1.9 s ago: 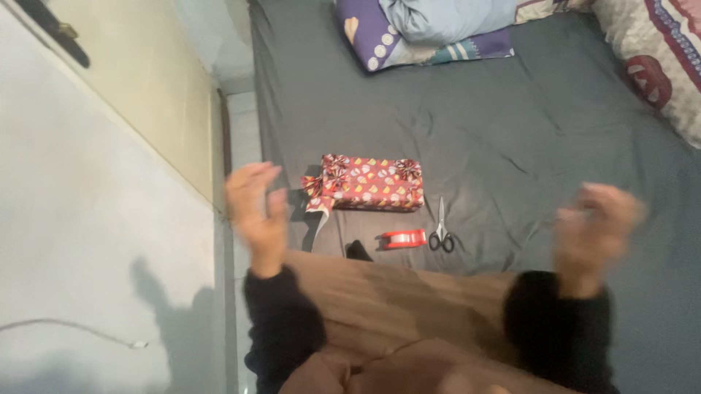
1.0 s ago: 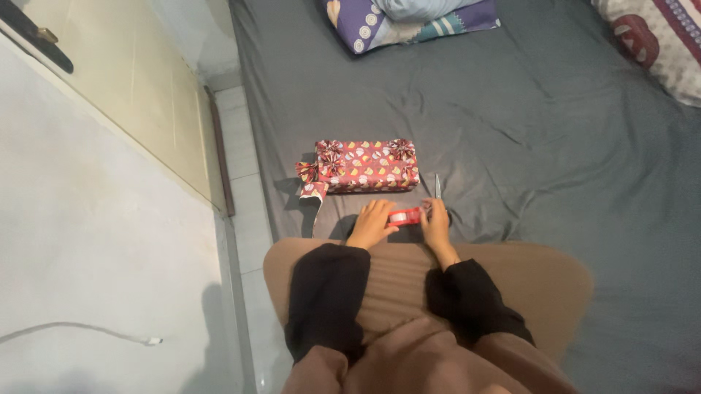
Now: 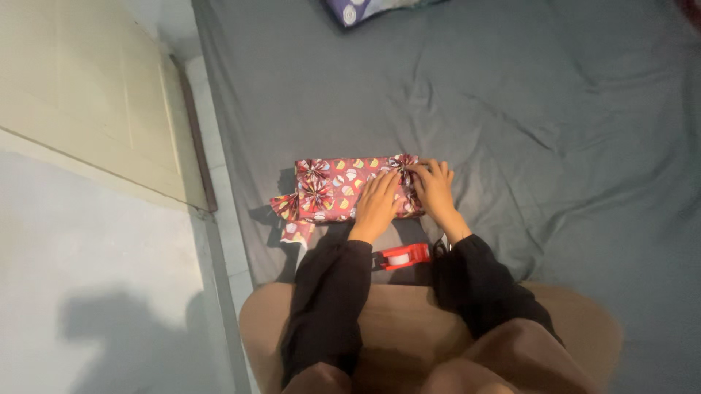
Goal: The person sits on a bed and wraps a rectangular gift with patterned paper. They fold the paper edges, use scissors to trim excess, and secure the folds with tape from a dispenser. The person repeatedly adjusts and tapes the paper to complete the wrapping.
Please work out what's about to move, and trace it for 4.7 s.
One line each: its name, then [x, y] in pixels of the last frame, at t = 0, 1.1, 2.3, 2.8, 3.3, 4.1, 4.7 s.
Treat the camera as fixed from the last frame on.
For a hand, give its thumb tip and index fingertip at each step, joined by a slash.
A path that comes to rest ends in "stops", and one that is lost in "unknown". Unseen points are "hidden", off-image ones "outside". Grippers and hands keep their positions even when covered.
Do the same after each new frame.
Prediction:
right hand: [415, 177]/[408, 168] [406, 172]/[403, 165] [423, 169]/[413, 156] [407, 160]/[399, 158] [404, 169]/[401, 166] [425, 182]/[427, 179] [415, 191]/[422, 174]

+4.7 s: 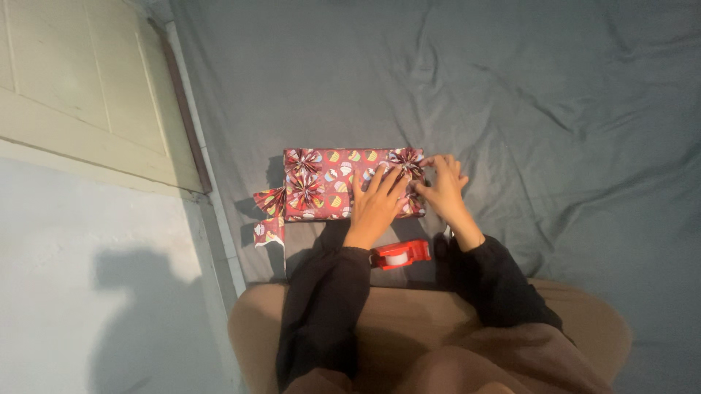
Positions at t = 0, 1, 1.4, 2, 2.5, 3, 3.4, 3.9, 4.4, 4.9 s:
piece of red wrapping paper: [269, 232] [269, 232] [269, 232] [269, 232] [269, 232] [269, 232] [271, 242] [277, 241] [317, 231] [340, 256]
left hand: [406, 200]/[406, 175] [407, 206]/[406, 185] [407, 207]/[407, 184] [369, 288]/[360, 247] [377, 265]/[371, 244] [359, 243]/[345, 225] [270, 228]/[223, 216] [279, 229]/[273, 228] [321, 207]/[318, 207] [337, 186]/[330, 190]
right hand: [414, 184]/[423, 166] [414, 185]/[425, 165] [416, 182]/[426, 163] [513, 239]/[521, 225] [472, 232]/[472, 225] [442, 238]/[443, 231] [443, 239]/[442, 233] [441, 242]/[440, 235] [464, 206]/[457, 196] [415, 175]/[401, 176]

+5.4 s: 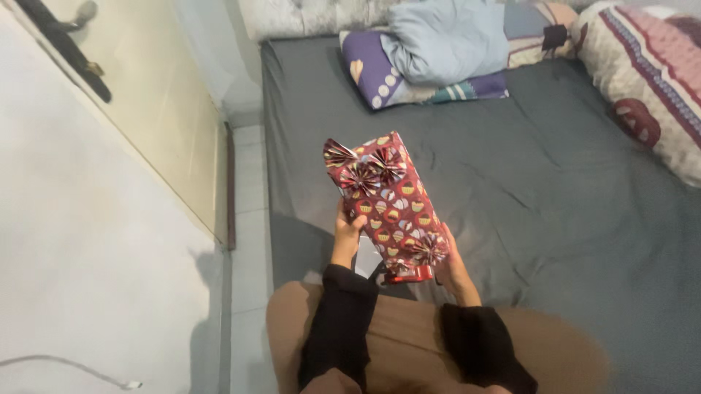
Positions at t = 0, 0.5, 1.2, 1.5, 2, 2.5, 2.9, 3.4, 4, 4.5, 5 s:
gift box wrapped in red patterned paper: [392, 205] [399, 230] [408, 228] [410, 225] [440, 199] [428, 202] [403, 207] [389, 205] stops
piece of red wrapping paper: [368, 256] [368, 256] [368, 256] [368, 256] [368, 256] [368, 256] [368, 256] [368, 256] [375, 249] [409, 269] [400, 259]
left hand: [364, 217]/[351, 194] [380, 245]/[356, 219] [392, 256]/[360, 228] [395, 255]/[360, 228] [376, 250]/[347, 227] [369, 253]/[341, 229] [369, 241]/[354, 227] [371, 239]/[361, 229] [372, 264]/[363, 250] [399, 276]/[400, 245] [390, 253]/[392, 244]
right hand: [451, 249]/[439, 224] [461, 262]/[445, 242] [457, 272]/[455, 243] [462, 262]/[455, 244] [484, 261]/[475, 241] [478, 258]/[469, 236] [448, 233]/[432, 226] [430, 221]/[420, 223] [447, 274]/[447, 269] [432, 266]/[431, 251] [417, 256]/[417, 249]

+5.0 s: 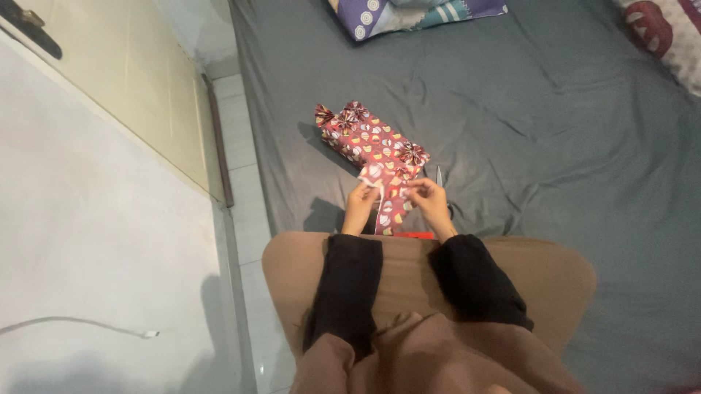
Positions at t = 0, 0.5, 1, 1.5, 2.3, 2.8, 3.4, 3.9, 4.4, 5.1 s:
black-handled scissors: [439, 181] [439, 181] [436, 195] [446, 199] [402, 222] [399, 226] [402, 220] [408, 222] [414, 216] [451, 198]
piece of red wrapping paper: [388, 195] [384, 190] [350, 181] [347, 178] [368, 172] [387, 182] [390, 179] [397, 183] [402, 184] [425, 191]
left hand: [380, 191]/[381, 183] [387, 196]/[366, 168] [364, 190]/[329, 180] [363, 195]/[327, 179] [363, 186]/[365, 182] [375, 198]/[377, 197] [376, 197]/[379, 196] [383, 201]/[385, 201] [382, 205]/[379, 196] [409, 203]/[405, 200]
right hand: [406, 191]/[406, 185] [415, 177]/[418, 172] [438, 213]/[447, 200] [429, 213]/[449, 192] [430, 235]/[407, 212] [418, 243]/[406, 230] [413, 236]/[407, 228] [413, 239]/[407, 227] [415, 233]/[413, 223] [432, 211]/[436, 202]

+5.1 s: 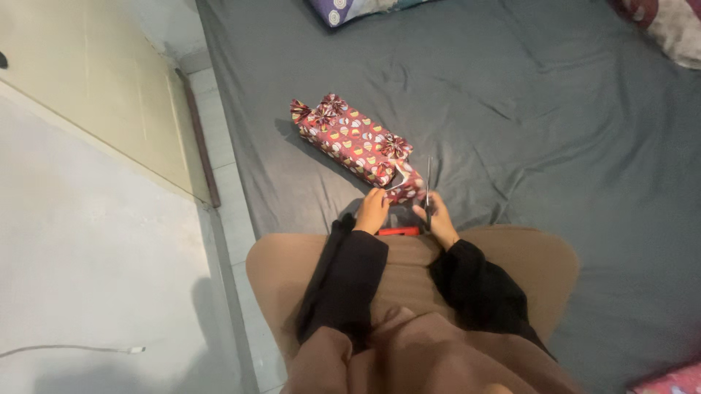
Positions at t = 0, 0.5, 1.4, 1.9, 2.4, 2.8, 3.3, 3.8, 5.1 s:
black-handled scissors: [428, 198] [421, 200] [378, 228] [382, 218] [385, 216] [390, 214] [394, 215] [399, 204] [405, 192]
piece of red wrapping paper: [406, 185] [388, 195] [345, 178] [360, 183] [364, 185] [374, 193] [378, 195] [373, 194] [297, 163]
left hand: [390, 198]/[387, 194] [374, 196]/[370, 193] [349, 183]/[347, 180] [365, 190]/[365, 187] [370, 192]/[371, 189] [378, 196]/[379, 193] [385, 201]/[386, 200] [382, 199]/[381, 194] [292, 165]/[301, 163]
right hand: [414, 205]/[418, 195] [416, 207]/[405, 184] [380, 242]/[372, 231] [381, 232]/[375, 224] [385, 234]/[382, 223] [386, 230]/[385, 221] [388, 226]/[387, 218] [393, 220]/[395, 213] [339, 158]/[337, 133]

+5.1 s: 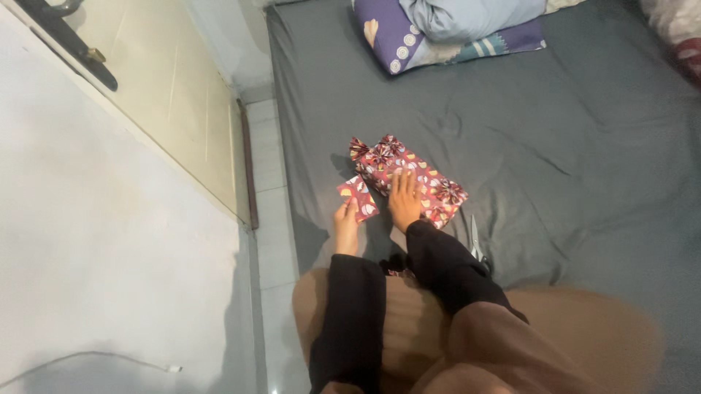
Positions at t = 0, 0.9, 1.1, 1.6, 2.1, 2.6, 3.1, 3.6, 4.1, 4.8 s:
piece of red wrapping paper: [357, 199] [407, 208] [413, 207] [420, 204] [418, 205] [418, 203] [417, 206] [420, 207] [418, 202] [417, 212]
left hand: [352, 201]/[360, 200] [405, 206]/[402, 204] [405, 204]/[396, 193] [405, 217]/[409, 213] [405, 216]/[411, 209] [406, 216]/[411, 212] [411, 220]/[409, 216] [410, 216]/[413, 213] [408, 209]/[410, 206] [404, 221]/[405, 219]
right hand: [396, 198]/[397, 173] [425, 219]/[423, 211] [427, 209]/[429, 206] [430, 218]/[426, 213] [429, 218]/[428, 216] [430, 214]/[429, 213] [420, 231]/[416, 213] [426, 220]/[426, 217] [428, 210]/[424, 207] [428, 227]/[422, 212]

